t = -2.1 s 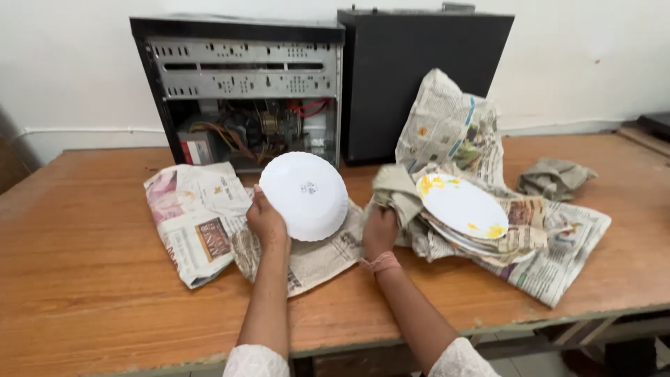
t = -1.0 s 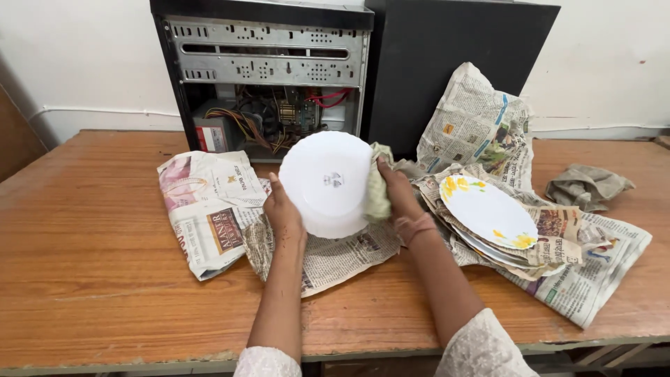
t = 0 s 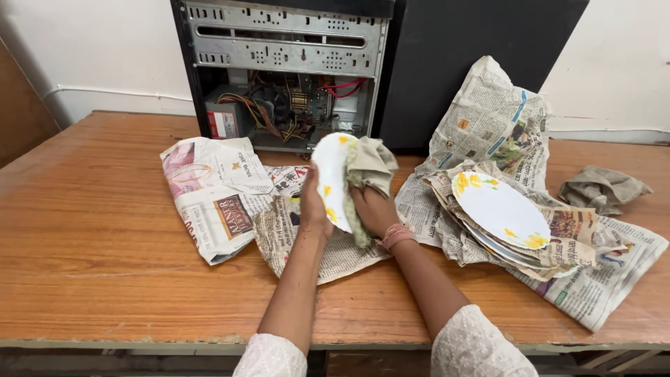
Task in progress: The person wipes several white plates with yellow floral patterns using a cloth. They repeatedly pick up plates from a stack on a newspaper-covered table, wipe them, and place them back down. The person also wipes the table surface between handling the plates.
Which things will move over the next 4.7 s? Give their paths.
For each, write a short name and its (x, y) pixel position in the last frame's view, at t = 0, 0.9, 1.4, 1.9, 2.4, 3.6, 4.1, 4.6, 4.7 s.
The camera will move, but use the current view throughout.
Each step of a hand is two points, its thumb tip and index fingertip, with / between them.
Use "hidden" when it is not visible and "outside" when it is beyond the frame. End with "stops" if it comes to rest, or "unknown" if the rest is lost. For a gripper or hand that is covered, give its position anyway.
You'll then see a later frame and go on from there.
white plate with yellow flowers: (337, 182) (340, 170) (333, 170) (324, 171) (362, 189) (339, 161) (339, 170) (352, 185) (343, 177)
green checked wiping cloth: (367, 180) (344, 191) (354, 176) (363, 167) (385, 156) (407, 166) (361, 165) (367, 164) (385, 162)
left hand: (311, 165)/(324, 163) (300, 164)/(322, 158) (291, 164)/(319, 155) (286, 162)/(310, 157) (322, 168)/(340, 169) (298, 165)/(314, 163) (307, 164)/(320, 167) (322, 166)/(335, 179) (307, 162)/(321, 172)
right hand: (353, 186)/(354, 182) (336, 200)/(341, 191) (354, 189)/(354, 160) (368, 180)/(367, 153) (384, 172)/(386, 142) (389, 167)/(401, 159) (365, 170)/(363, 145) (368, 168)/(369, 139) (381, 167)/(385, 143)

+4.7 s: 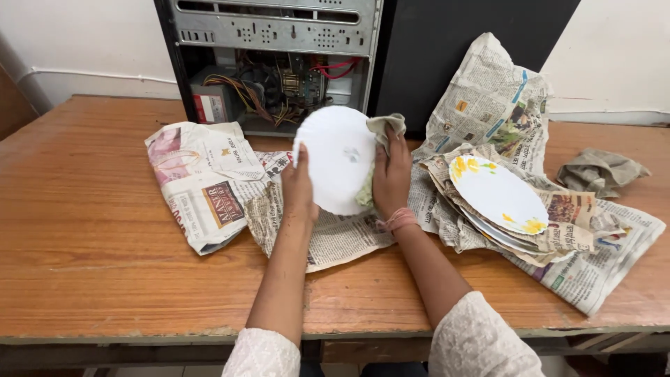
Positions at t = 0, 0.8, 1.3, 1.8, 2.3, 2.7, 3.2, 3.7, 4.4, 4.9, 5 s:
white plate with yellow flowers: (338, 160) (255, 126) (215, 167) (220, 181) (239, 202) stops
white plate with yellow flowers: (498, 195) (498, 195) (498, 195) (498, 195) (498, 195) (498, 195) (498, 195) (498, 195) (497, 204) (498, 216) (495, 217)
green checked wiping cloth: (381, 145) (333, 173) (338, 176) (338, 176) (336, 161) (373, 170) (380, 167) (351, 179) (344, 184) stops
yellowed newspaper sheet with small photos: (329, 228) (329, 228) (329, 228) (329, 228) (326, 215) (317, 231) (219, 176) (213, 180) stops
left hand: (300, 145)/(315, 155) (232, 127)/(243, 126) (235, 177)/(234, 172) (234, 200)/(239, 190) (384, 197)/(374, 159) (358, 267)/(345, 229) (228, 203)/(229, 182) (314, 184)/(291, 152) (463, 214)/(459, 221) (458, 218)/(456, 222) (459, 218)/(454, 222)
right hand: (377, 150)/(382, 124) (345, 176)/(342, 159) (344, 182)/(341, 164) (344, 181)/(341, 163) (355, 174)/(354, 160) (382, 161)/(379, 162) (389, 157)/(385, 155) (357, 163)/(354, 147) (347, 177)/(340, 161) stops

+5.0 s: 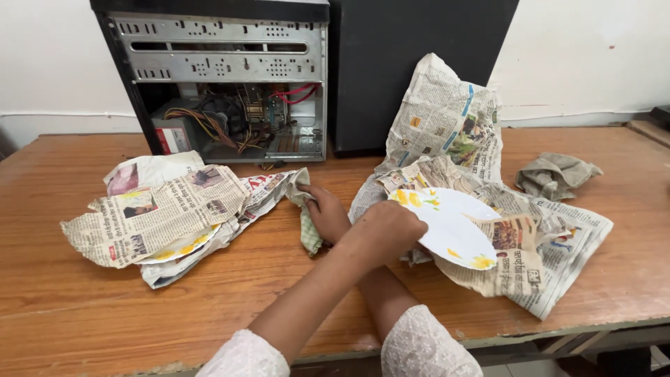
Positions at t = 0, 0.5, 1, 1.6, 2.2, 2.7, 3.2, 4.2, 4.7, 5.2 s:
white plate with yellow flowers: (445, 226) (461, 219) (393, 134) (309, 177) (306, 180) (294, 170) (289, 190) (187, 210) (187, 210) (194, 222)
green checked wiping cloth: (305, 209) (304, 210) (307, 202) (278, 175) (296, 172) (343, 163) (270, 222) (318, 206) (319, 205) (315, 211)
left hand: (409, 231)/(405, 235) (458, 249)/(446, 234) (380, 128)/(389, 140) (277, 183)/(284, 176) (262, 178)/(283, 174) (241, 168)/(269, 171) (242, 181)/(271, 179) (167, 221)/(120, 236) (178, 215)/(143, 209) (305, 172)/(276, 140)
right hand: (306, 200)/(300, 184) (306, 203)/(297, 189) (310, 202)/(304, 188) (282, 196)/(286, 162) (295, 181)/(290, 152) (338, 151)/(334, 147) (267, 215)/(261, 201) (320, 197)/(318, 183) stops

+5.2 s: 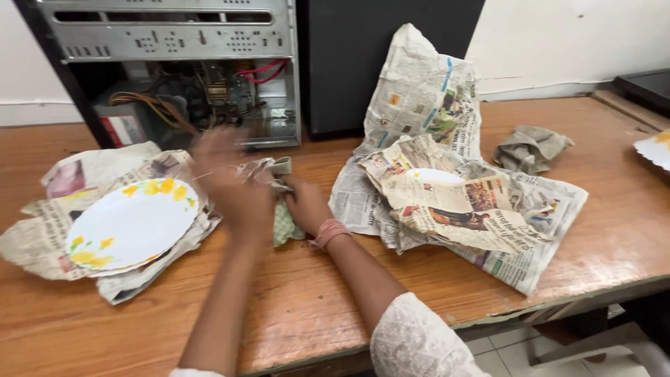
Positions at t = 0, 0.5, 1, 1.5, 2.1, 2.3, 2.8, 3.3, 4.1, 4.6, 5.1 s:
white plate with yellow flowers: (434, 179) (434, 179) (434, 179) (434, 179) (434, 179) (458, 206) (466, 188) (267, 133) (282, 136) (273, 169) (179, 173)
green checked wiping cloth: (281, 204) (280, 212) (291, 221) (285, 202) (286, 201) (288, 200) (285, 197) (344, 170) (327, 154) (248, 204) (299, 175)
yellowed newspaper sheet with dark orange photo: (459, 209) (479, 211) (220, 176) (123, 209) (96, 183) stops
left hand: (264, 166)/(226, 131) (434, 252)/(427, 235) (172, 229)/(189, 207) (182, 215)/(141, 210) (426, 235)/(450, 202) (434, 232)/(433, 231) (429, 203)/(433, 204) (251, 153)/(255, 151) (221, 164)/(241, 162) (221, 161)/(258, 165) (129, 190)/(157, 165)
right hand: (286, 193)/(280, 178) (285, 200)/(277, 185) (293, 199)/(285, 182) (292, 196)/(283, 179) (292, 198)/(284, 179) (294, 196)/(286, 178) (290, 194)/(283, 176) (356, 164)/(358, 158) (330, 136)/(321, 140) (250, 195)/(249, 190) (304, 169)/(302, 162)

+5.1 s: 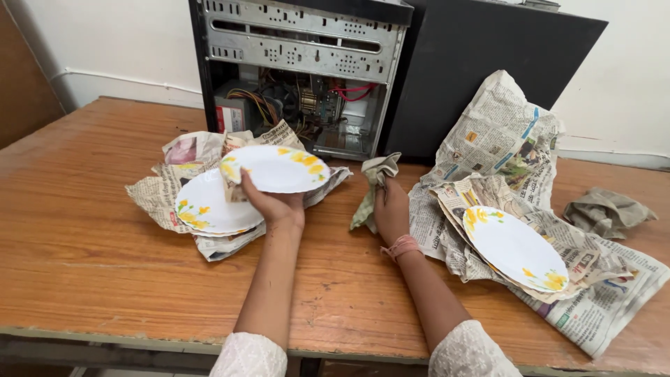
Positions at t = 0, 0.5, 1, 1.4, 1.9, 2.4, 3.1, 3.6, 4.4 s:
white plate with yellow flowers: (275, 169) (223, 190) (216, 203) (212, 214) stops
white plate with yellow flowers: (515, 248) (515, 248) (515, 248) (515, 248) (523, 256) (532, 253) (338, 188) (332, 186) (345, 171)
green checked wiping cloth: (374, 191) (374, 193) (370, 198) (363, 201) (366, 207) (366, 206) (350, 189) (359, 187) (398, 175)
left hand: (241, 175)/(259, 159) (186, 190)/(201, 172) (202, 196)/(151, 220) (346, 188)/(322, 159) (478, 267)/(482, 264) (496, 247)/(492, 248) (296, 172)/(311, 173) (286, 175)/(301, 170) (290, 167)/(290, 170)
right hand: (380, 187)/(379, 180) (380, 188)/(379, 181) (376, 191)/(376, 183) (367, 195)/(367, 192) (370, 202)/(369, 196) (370, 201)/(370, 194) (347, 199)/(355, 177) (356, 191)/(351, 172) (396, 169)/(390, 164)

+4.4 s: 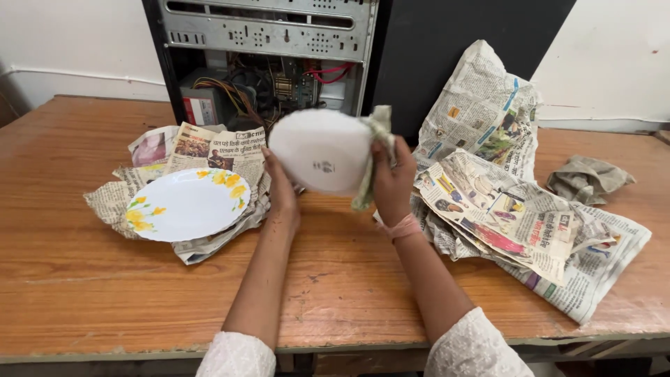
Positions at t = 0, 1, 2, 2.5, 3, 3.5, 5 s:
white plate with yellow flowers: (322, 152) (230, 163) (192, 193) (204, 199) (204, 199) hidden hidden
green checked wiping cloth: (376, 152) (350, 190) (351, 187) (352, 189) (312, 194) (269, 199) (488, 194)
yellowed newspaper sheet with colorful pictures: (497, 210) (497, 210) (497, 210) (497, 210) (591, 156) (592, 183) (237, 185)
left hand: (265, 152)/(266, 156) (207, 175)/(175, 160) (163, 215)/(119, 208) (218, 195)/(189, 194) (565, 217)/(579, 171) (578, 208)/(575, 179) (290, 225)/(259, 200)
right hand: (373, 146)/(367, 142) (351, 181)/(352, 167) (352, 178)/(353, 167) (355, 178)/(355, 167) outside/(655, 185) outside (482, 207)/(488, 189)

